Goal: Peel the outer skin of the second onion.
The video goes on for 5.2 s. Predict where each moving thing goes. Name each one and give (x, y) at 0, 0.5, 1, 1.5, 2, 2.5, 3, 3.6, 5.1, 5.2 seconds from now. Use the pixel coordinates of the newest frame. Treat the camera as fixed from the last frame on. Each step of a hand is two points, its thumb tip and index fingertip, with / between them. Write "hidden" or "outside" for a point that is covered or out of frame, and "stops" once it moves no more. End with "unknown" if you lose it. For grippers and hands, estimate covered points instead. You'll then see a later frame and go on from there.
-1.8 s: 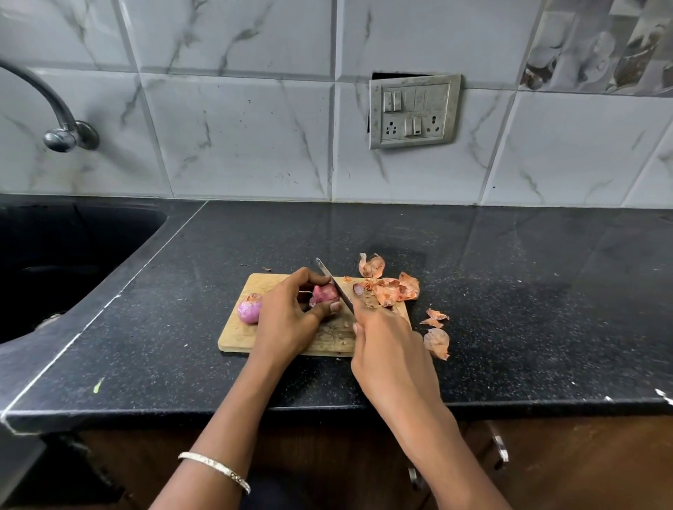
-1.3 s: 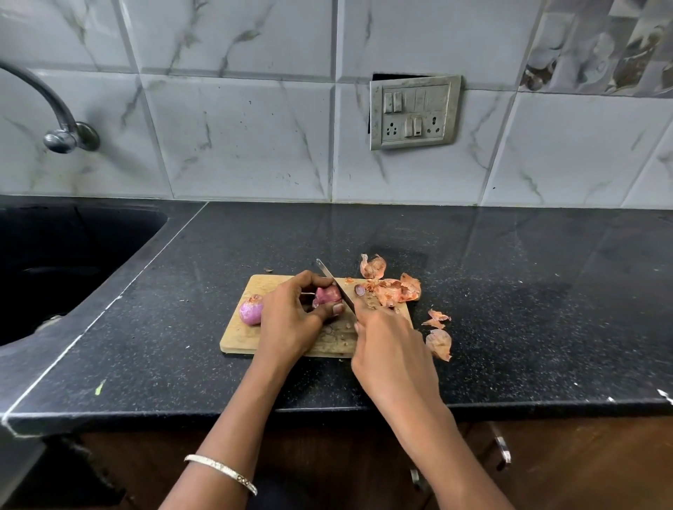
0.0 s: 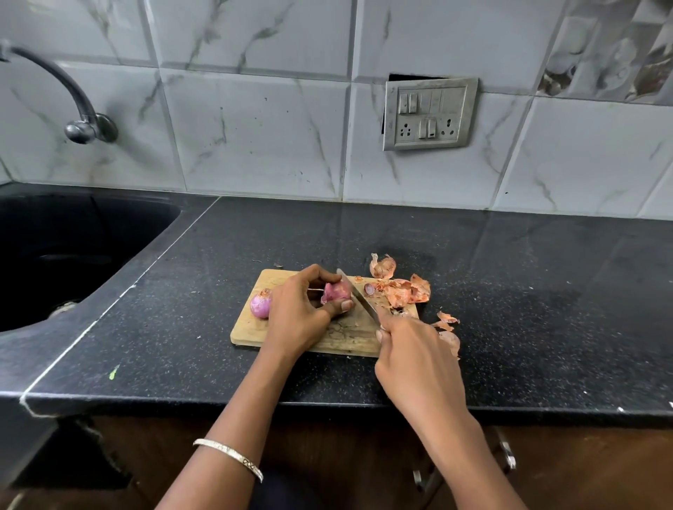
black-handled knife: (370, 310) (411, 274) (463, 303) (463, 315) stops
left hand: (353, 303)/(341, 283) (341, 309)/(334, 278) (349, 312)/(338, 277) (348, 304)/(333, 274) (347, 304)/(337, 275) (341, 311)/(328, 280) (346, 311)/(326, 272) (353, 308)/(342, 278) (341, 304)/(343, 269) (348, 301)/(340, 268)
right hand: (383, 326)/(376, 290) (411, 284)/(416, 293) (461, 306)/(472, 303) (350, 275)/(347, 273) (361, 284)/(355, 281) (343, 289)/(339, 274) (339, 297)/(344, 277) (347, 294)/(350, 269) (347, 287)/(352, 286) (351, 283)/(357, 283)

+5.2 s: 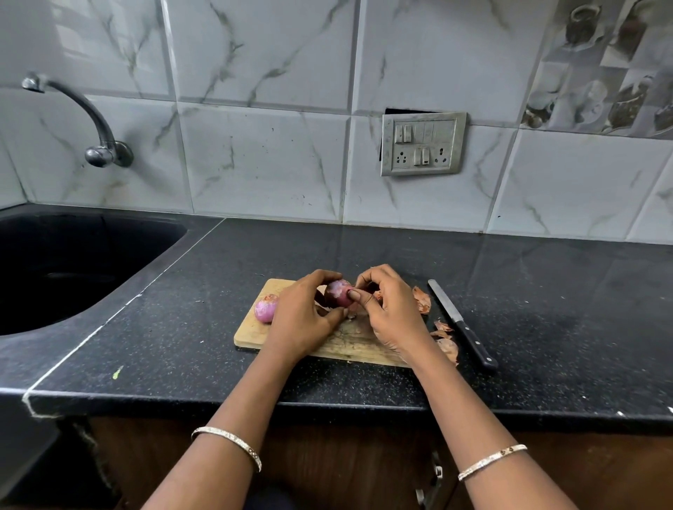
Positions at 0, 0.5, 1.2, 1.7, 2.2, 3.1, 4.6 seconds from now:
left hand: (348, 309)/(340, 276) (356, 313)/(345, 280) (346, 308)/(340, 278) (349, 310)/(337, 277) (363, 313)/(338, 283) (341, 309)/(334, 277) (338, 315)/(348, 280)
right hand: (351, 291)/(356, 291) (356, 286)/(351, 272) (347, 295)/(347, 279) (351, 293)/(352, 291) (360, 285)/(361, 284) stops

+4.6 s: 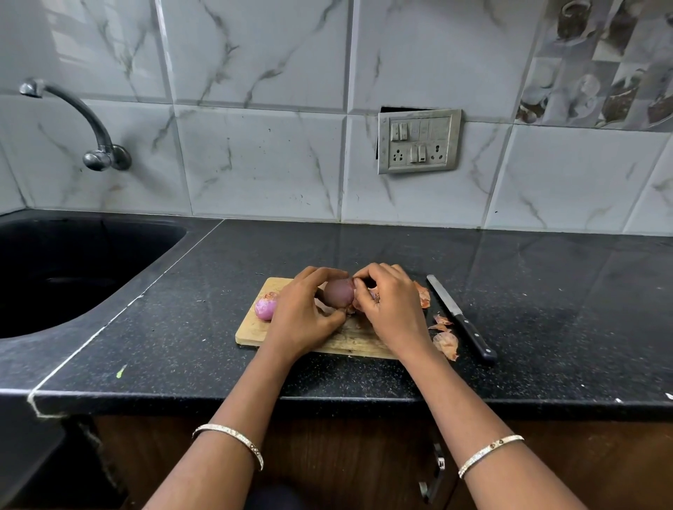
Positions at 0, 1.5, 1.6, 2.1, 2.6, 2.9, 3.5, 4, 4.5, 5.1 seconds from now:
left hand: (338, 311)/(347, 276) (345, 307)/(332, 275) (344, 308)/(332, 275) (346, 308)/(333, 279) (343, 308)/(332, 280) (339, 306)/(333, 282) (338, 305)/(337, 281) (341, 309)/(337, 281) (336, 301)/(335, 266) (349, 300)/(341, 268)
right hand: (358, 280)/(358, 282) (373, 273)/(377, 279) (373, 278)/(377, 277) (344, 286)/(341, 277) (348, 285)/(344, 282) (345, 289)/(344, 283) (345, 286)/(343, 277) (362, 288)/(353, 282) (338, 293)/(344, 267) (346, 284)/(351, 277)

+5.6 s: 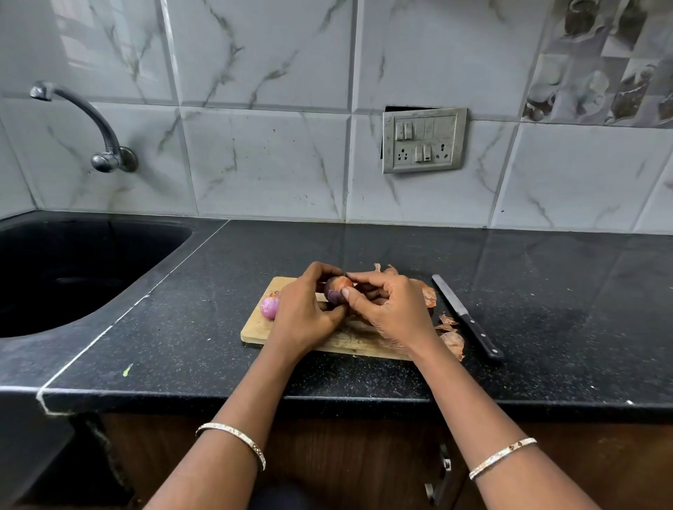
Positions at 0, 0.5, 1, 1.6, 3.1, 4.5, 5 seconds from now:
right hand: (347, 289)/(349, 275) (356, 287)/(351, 275) (367, 278)/(361, 283) (383, 277)/(380, 260) (356, 288)/(351, 283) (349, 288)/(348, 283) (366, 287)/(359, 283)

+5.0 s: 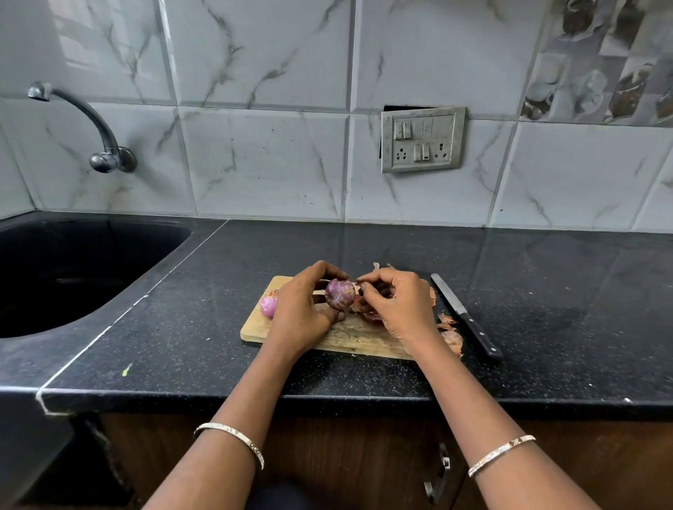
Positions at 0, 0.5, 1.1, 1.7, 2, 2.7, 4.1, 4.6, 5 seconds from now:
left hand: (343, 315)/(342, 282) (350, 320)/(341, 285) (351, 324)/(337, 289) (352, 324)/(337, 291) (356, 312)/(334, 285) (349, 306)/(338, 283) (349, 307)/(335, 280) (353, 309)/(339, 283) (345, 317)/(338, 285)
right hand: (365, 286)/(358, 282) (347, 290)/(345, 282) (356, 289)/(350, 282) (355, 288)/(350, 281) (363, 282)/(357, 279) (356, 287)/(358, 284) (347, 287)/(346, 279) (352, 293)/(346, 280) (351, 287)/(349, 282)

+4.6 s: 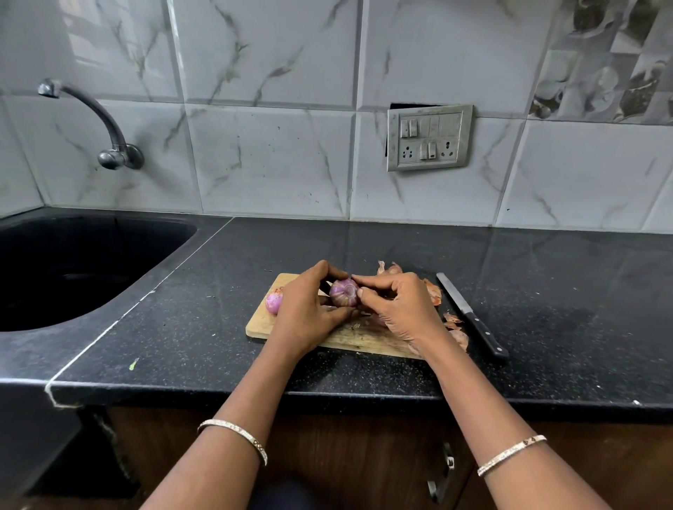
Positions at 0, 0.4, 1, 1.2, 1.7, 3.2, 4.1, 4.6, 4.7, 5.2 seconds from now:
left hand: (358, 307)/(344, 281) (350, 315)/(343, 283) (353, 309)/(343, 275) (352, 308)/(341, 277) (351, 288)/(350, 272) (339, 279)/(345, 282) (343, 281)/(349, 281) (346, 281)/(349, 281) (345, 281)/(348, 282) (346, 287)/(349, 282)
right hand: (357, 290)/(351, 278) (356, 285)/(354, 280) (355, 286)/(353, 279) (363, 285)/(358, 278) (354, 296)/(348, 263) (352, 292)/(355, 288) (354, 290)/(357, 284) (354, 282)/(357, 281) (352, 283)/(354, 281) (351, 286)/(352, 285)

